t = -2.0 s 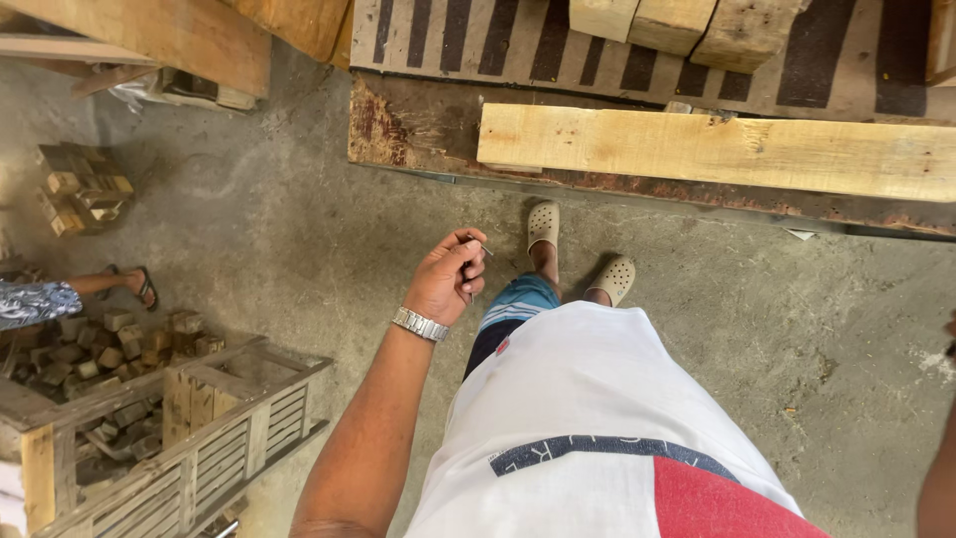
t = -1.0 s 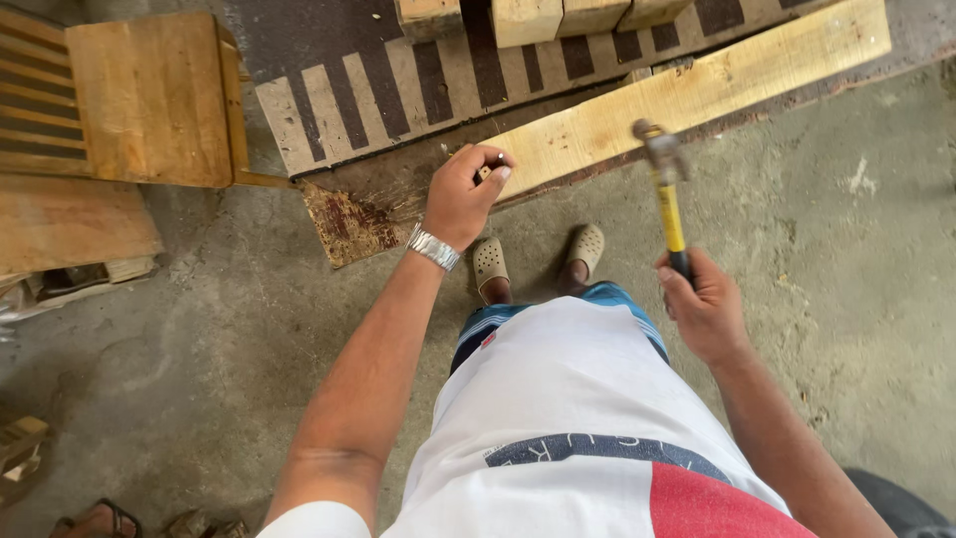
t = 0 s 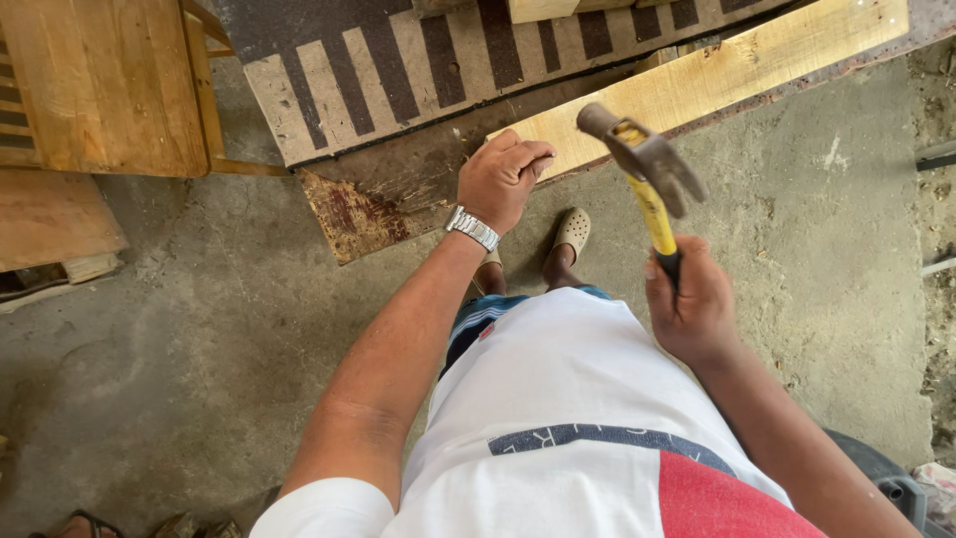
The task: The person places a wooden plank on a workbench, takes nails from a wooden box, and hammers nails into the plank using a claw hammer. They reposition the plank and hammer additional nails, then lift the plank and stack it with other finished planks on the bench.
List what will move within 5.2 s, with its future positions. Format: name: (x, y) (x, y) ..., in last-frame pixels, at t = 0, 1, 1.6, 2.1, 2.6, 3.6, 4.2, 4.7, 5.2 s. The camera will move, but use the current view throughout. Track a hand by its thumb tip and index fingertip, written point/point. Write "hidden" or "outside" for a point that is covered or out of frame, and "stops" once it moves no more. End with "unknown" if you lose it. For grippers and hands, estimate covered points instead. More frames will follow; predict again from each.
claw hammer with yellow and black handle: (653, 214) (637, 212) (623, 208) (628, 199) (639, 227) (604, 210) (607, 194) (602, 195) (608, 207)
left hand: (551, 163)/(550, 154) (540, 193)/(511, 115) (521, 158)/(509, 121) (519, 156)/(512, 128) (520, 150)/(519, 125) (520, 152)/(523, 130) (521, 149)/(520, 134) (521, 150)/(522, 135) (521, 151)/(519, 126)
right hand: (647, 263)/(655, 248) (645, 266)/(652, 265) (635, 260)/(647, 260) (635, 253)/(645, 260) (647, 258)/(634, 272) (609, 219)/(600, 236) (608, 197)/(599, 214) (605, 196)/(594, 213) (613, 220)/(602, 236)

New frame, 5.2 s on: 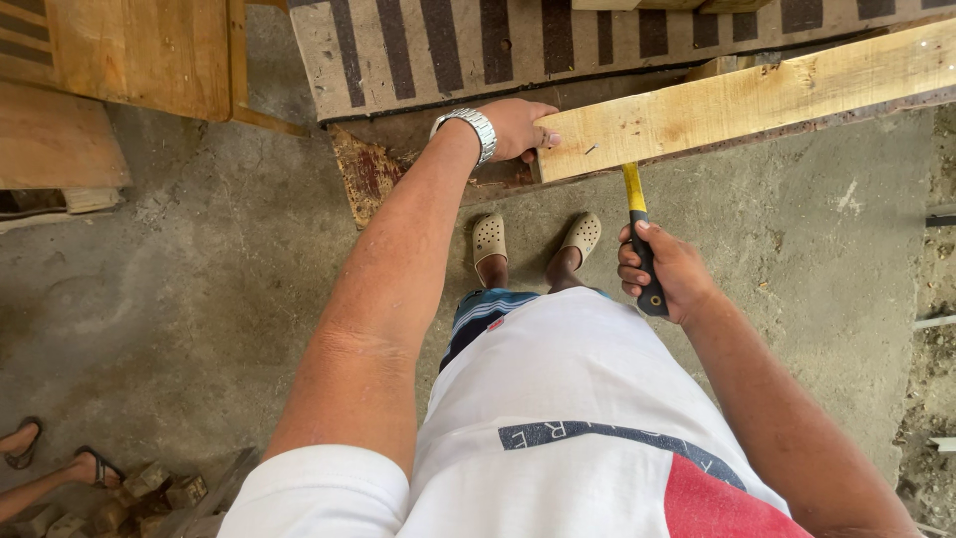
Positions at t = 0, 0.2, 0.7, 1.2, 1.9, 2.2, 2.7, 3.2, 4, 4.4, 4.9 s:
claw hammer with yellow and black handle: (638, 212) (645, 216) (702, 240) (648, 205) (679, 214) (660, 209) (677, 209) (649, 213) (676, 217) (818, 261) (680, 213)
left hand: (559, 142)/(559, 117) (558, 144)/(556, 113) (557, 143)/(553, 102) (555, 142)/(545, 111) (564, 156)/(538, 111) (567, 155)/(543, 116) (567, 157)/(545, 117) stops
right hand: (641, 225)/(627, 240) (648, 230)/(633, 245) (693, 293)/(699, 299) (656, 260)/(672, 263) (679, 269)/(693, 265) (665, 264)/(677, 257) (675, 262)/(688, 261) (659, 261)/(674, 250) (677, 272)/(690, 262) (736, 292)/(748, 272) (679, 270)/(694, 264)

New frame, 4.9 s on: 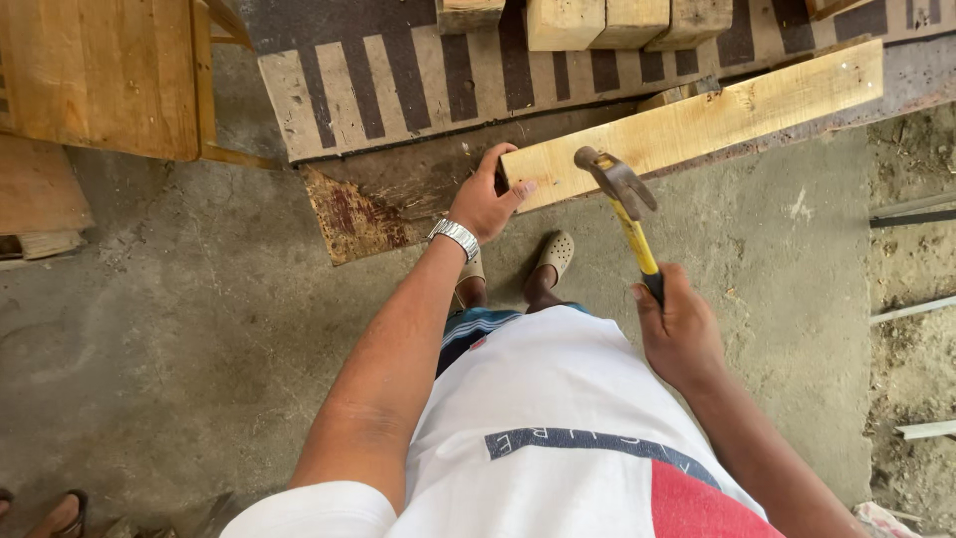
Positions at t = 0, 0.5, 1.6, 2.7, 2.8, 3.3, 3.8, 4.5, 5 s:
claw hammer with yellow and black handle: (636, 239) (755, 291) (618, 236) (632, 232) (677, 235) (606, 236) (623, 231) (623, 196) (620, 189)
left hand: (532, 186)/(512, 150) (534, 185)/(513, 151) (536, 181)/(518, 147) (534, 183)/(519, 152) (534, 182)/(518, 151) (535, 182)/(518, 150) (436, 265)/(443, 253) (520, 200)/(490, 175) (532, 188)/(499, 164)
right hand: (639, 293)/(653, 285) (673, 288)/(677, 284) (629, 287)/(640, 289) (646, 294)/(652, 297) (666, 293)/(672, 287) (617, 285)/(631, 280) (615, 276)/(619, 284) (653, 223)/(665, 217) (653, 214)/(663, 203)

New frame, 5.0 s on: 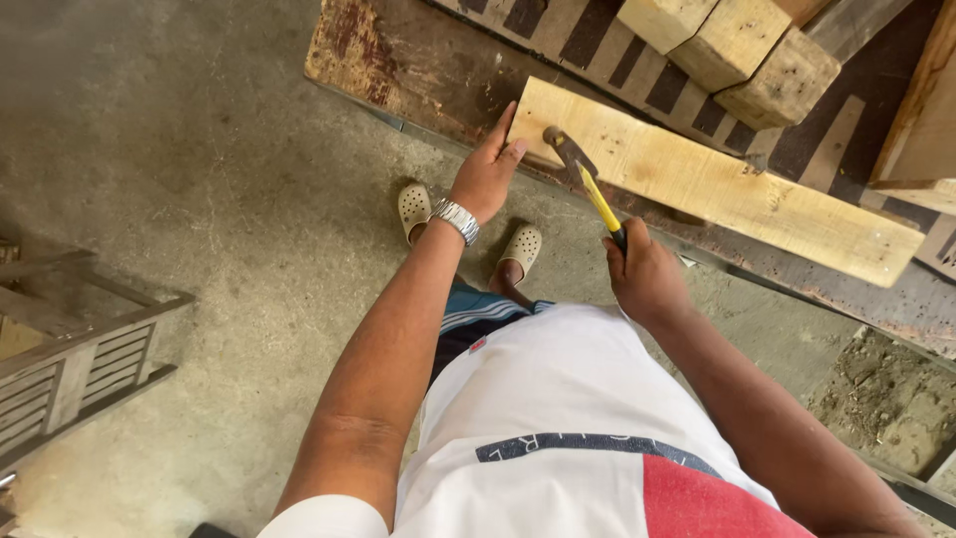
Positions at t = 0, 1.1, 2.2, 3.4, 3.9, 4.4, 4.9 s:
claw hammer with yellow and black handle: (597, 202) (657, 237) (634, 216) (649, 218) (647, 227) (652, 218) (649, 144)
bunch of metal nails: hidden (457, 263) (474, 216) (520, 185) (517, 87) (523, 97) hidden
left hand: (523, 142)/(513, 101) (459, 244)/(466, 235) (501, 176)/(494, 187) (517, 176)/(524, 181) (535, 91)/(532, 80) (540, 93)/(540, 82) (547, 94)/(546, 81)
right hand: (608, 244)/(624, 242) (649, 285)/(651, 298) (630, 268)/(636, 276) (639, 265)/(636, 271) (642, 276)/(648, 290) (656, 271)/(657, 279) (642, 198)/(648, 195)

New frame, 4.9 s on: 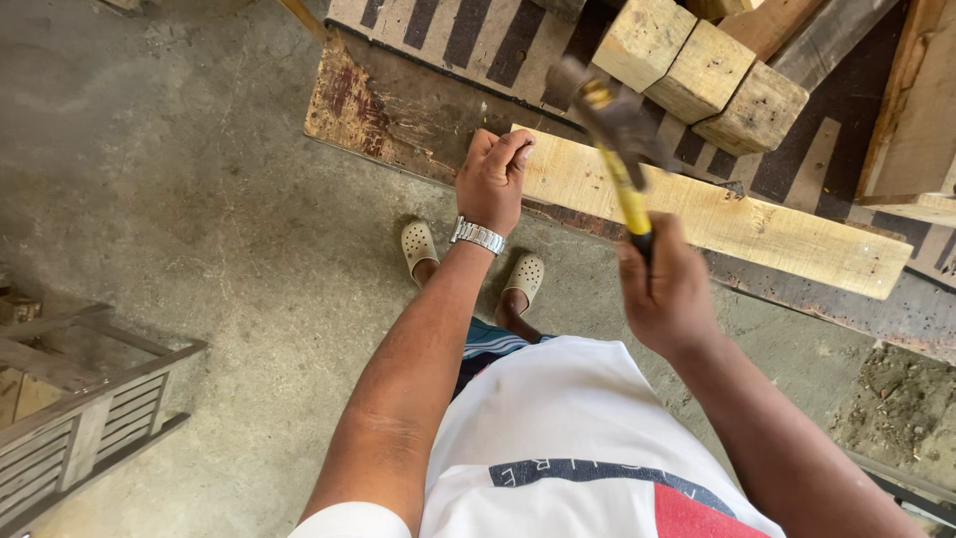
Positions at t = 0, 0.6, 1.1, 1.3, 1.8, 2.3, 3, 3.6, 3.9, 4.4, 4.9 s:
claw hammer with yellow and black handle: (627, 191) (598, 196) (777, 206) (600, 185) (578, 193) (586, 190) (808, 218) (600, 189) (704, 160) (605, 191) (909, 263)
long pale wooden plank: (714, 218) (701, 215) (694, 209) (696, 207) (692, 208) (694, 210) (694, 205) (700, 206) stops
left hand: (530, 146)/(528, 136) (549, 193)/(505, 110) (552, 191)/(512, 113) (553, 188)/(514, 112) (553, 188)/(512, 108) (550, 187)/(513, 111) (555, 184)/(516, 111) (556, 181)/(518, 108) stops
right hand: (625, 243)/(632, 238) (616, 251)/(629, 247) (680, 256)/(685, 236) (621, 245)/(630, 248) (595, 243)/(607, 243) (600, 252)/(612, 256) (703, 280)/(685, 257) (604, 252)/(618, 257) (666, 240)/(665, 245) (607, 250)/(622, 255) (793, 281)/(756, 270)

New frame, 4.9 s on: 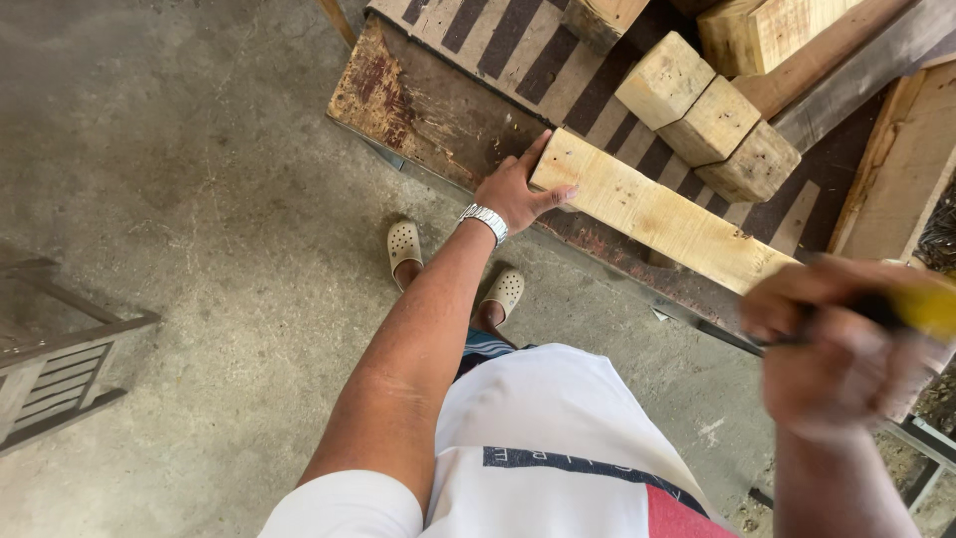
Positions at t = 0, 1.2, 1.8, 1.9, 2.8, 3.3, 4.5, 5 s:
claw hammer with yellow and black handle: (919, 306) (624, 236) (730, 159) (954, 268) (787, 161) (627, 192) (672, 381) (640, 397)
long pale wooden plank: (704, 242) (709, 238) (712, 231) (713, 236) (715, 233) (722, 242) (752, 262) (727, 259)
left hand: (579, 198)/(547, 127) (582, 191)/(549, 129) (587, 185)/(551, 130) (587, 186)/(550, 131) (593, 191)/(553, 137) (594, 191)/(559, 137) (693, 293)/(732, 210) (669, 275)/(706, 214)
right hand: (817, 312)/(782, 300) (623, 264)/(619, 264) (697, 240)/(689, 260) (882, 290)/(836, 279) (703, 233)/(695, 241) (621, 255)/(631, 265) (643, 415)/(641, 426) (603, 420)/(598, 435)

